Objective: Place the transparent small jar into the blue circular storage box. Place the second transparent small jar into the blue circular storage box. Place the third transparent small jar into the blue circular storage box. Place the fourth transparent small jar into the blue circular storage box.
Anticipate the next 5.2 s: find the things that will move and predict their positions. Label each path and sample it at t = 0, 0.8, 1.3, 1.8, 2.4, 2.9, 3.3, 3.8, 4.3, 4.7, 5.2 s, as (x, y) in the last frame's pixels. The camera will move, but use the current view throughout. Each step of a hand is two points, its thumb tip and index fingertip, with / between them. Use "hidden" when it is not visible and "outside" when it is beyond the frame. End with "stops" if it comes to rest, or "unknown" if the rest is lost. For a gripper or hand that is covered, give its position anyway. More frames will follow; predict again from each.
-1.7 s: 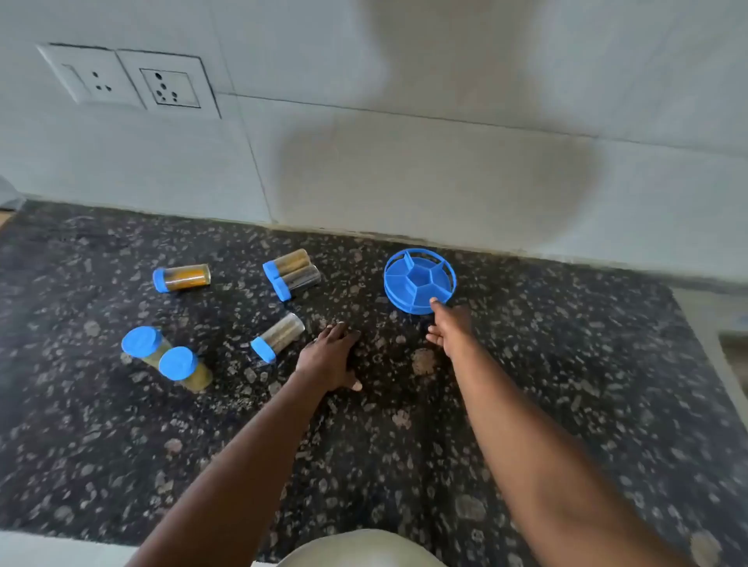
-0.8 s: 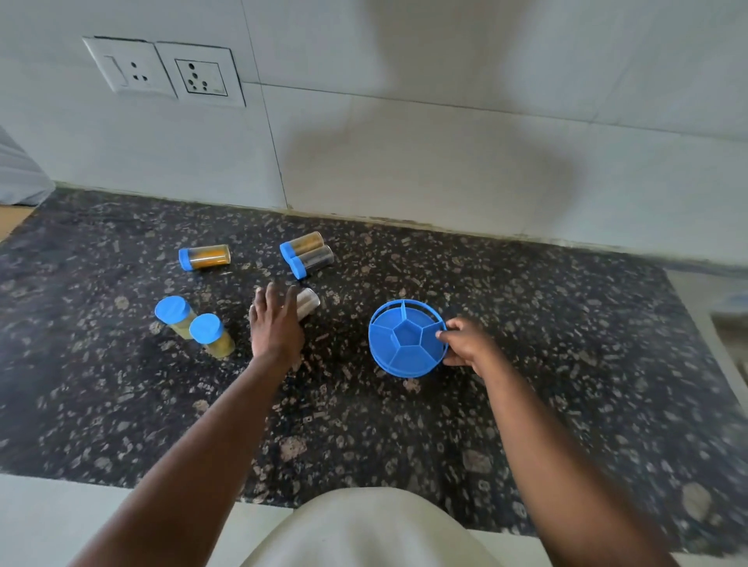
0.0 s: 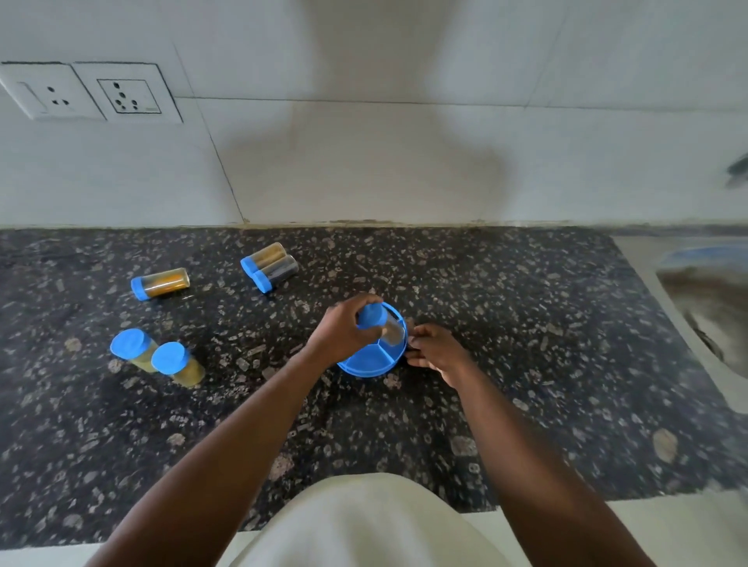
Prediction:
blue circular storage box: (372, 346) (358, 337) (357, 337) (356, 336) (357, 347) (351, 332) (347, 329) (347, 329) (348, 331) (342, 330) (303, 351)
blue-lidded jar of pale spice: (381, 323) (368, 333) stops
blue-lidded jar of dark spice: (277, 274) (277, 274) (279, 272) (314, 275) (374, 307) (361, 298) stops
blue-lidded jar of tan spice: (264, 258) (264, 258) (264, 258) (264, 258) (264, 258) (264, 258) (265, 256) (264, 278) (324, 338) (333, 343) (290, 369)
left hand: (383, 329)/(381, 300) (323, 322)/(303, 282) (272, 297)/(265, 274) (313, 279)/(298, 265) (373, 316)/(382, 287) (313, 307)/(292, 260) (268, 274)/(256, 247) (265, 282)/(250, 262) (331, 347)/(322, 316) (342, 352)/(328, 317) (202, 367)/(140, 351)
right hand: (409, 342)/(405, 335) (386, 317)/(382, 321) (389, 326)/(389, 321) (386, 320)/(386, 320) (395, 338)/(389, 331) (391, 329)/(387, 324) (387, 324)/(383, 320) (383, 324)/(381, 321) (380, 327)/(381, 325) (376, 327)/(372, 321) (336, 332)/(327, 328)

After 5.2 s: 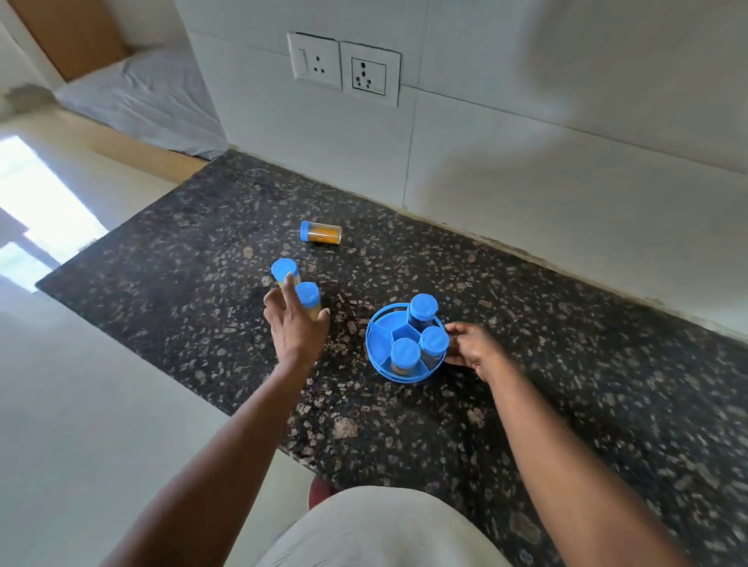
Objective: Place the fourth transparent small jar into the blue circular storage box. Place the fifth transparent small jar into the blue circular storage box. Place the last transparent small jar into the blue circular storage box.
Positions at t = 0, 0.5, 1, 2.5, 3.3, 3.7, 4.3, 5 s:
blue circular storage box: (406, 343) (393, 344) (395, 351) (413, 331) (447, 337) (456, 340) (463, 345) (465, 351)
blue-lidded jar of ochre spice: (309, 300) (339, 298) (388, 326) (428, 294) stops
blue-lidded jar of yellow spice: (286, 274) (286, 274) (286, 274) (375, 298) (438, 333) stops
blue-lidded jar of orange spice: (321, 233) (321, 233) (321, 233) (321, 233) (321, 233) (358, 245) (428, 269) (468, 304)
left hand: (325, 314)/(290, 279) (342, 299)/(330, 275) (384, 339)/(396, 304) (373, 300)/(367, 274) (353, 268)/(354, 231) (329, 235)/(330, 222) (427, 272)/(423, 263) (466, 316)/(481, 294)
right hand: (442, 341)/(436, 334) (434, 342)/(427, 335) (433, 344)/(426, 340) (447, 339)/(447, 329) (488, 354)/(484, 341) (496, 353)/(489, 346) (508, 362)/(498, 356) (513, 372)/(503, 364)

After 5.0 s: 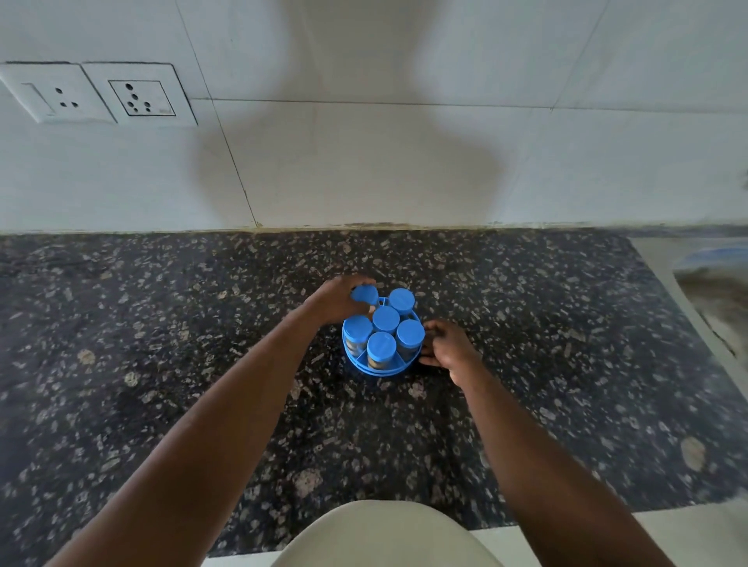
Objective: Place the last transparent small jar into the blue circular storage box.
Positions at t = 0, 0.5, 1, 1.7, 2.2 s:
blue circular storage box: (382, 339) (383, 339) (386, 338) (415, 280) (415, 276)
blue-lidded jar of pale spice: (409, 338) (409, 338) (408, 335) (433, 279) (429, 276)
blue-lidded jar of dark spice: (401, 303) (401, 303) (397, 301) (419, 252) (417, 250)
blue-lidded jar of tan spice: (381, 351) (381, 351) (381, 349) (411, 291) (406, 287)
blue-lidded jar of ochre spice: (386, 319) (386, 319) (385, 318) (412, 264) (409, 261)
blue-lidded jar of yellow spice: (356, 333) (356, 333) (358, 332) (388, 278) (386, 273)
blue-lidded jar of orange spice: (366, 298) (373, 300) (373, 299) (404, 243) (405, 239)
left hand: (369, 309)/(372, 282) (368, 293)/(366, 286) (343, 338)/(357, 330) (378, 279)/(387, 273) (383, 279)/(386, 271)
right hand: (429, 336)/(417, 333) (427, 334)/(419, 329) (424, 332)/(422, 323) (449, 274)/(444, 268) (446, 274)/(445, 269)

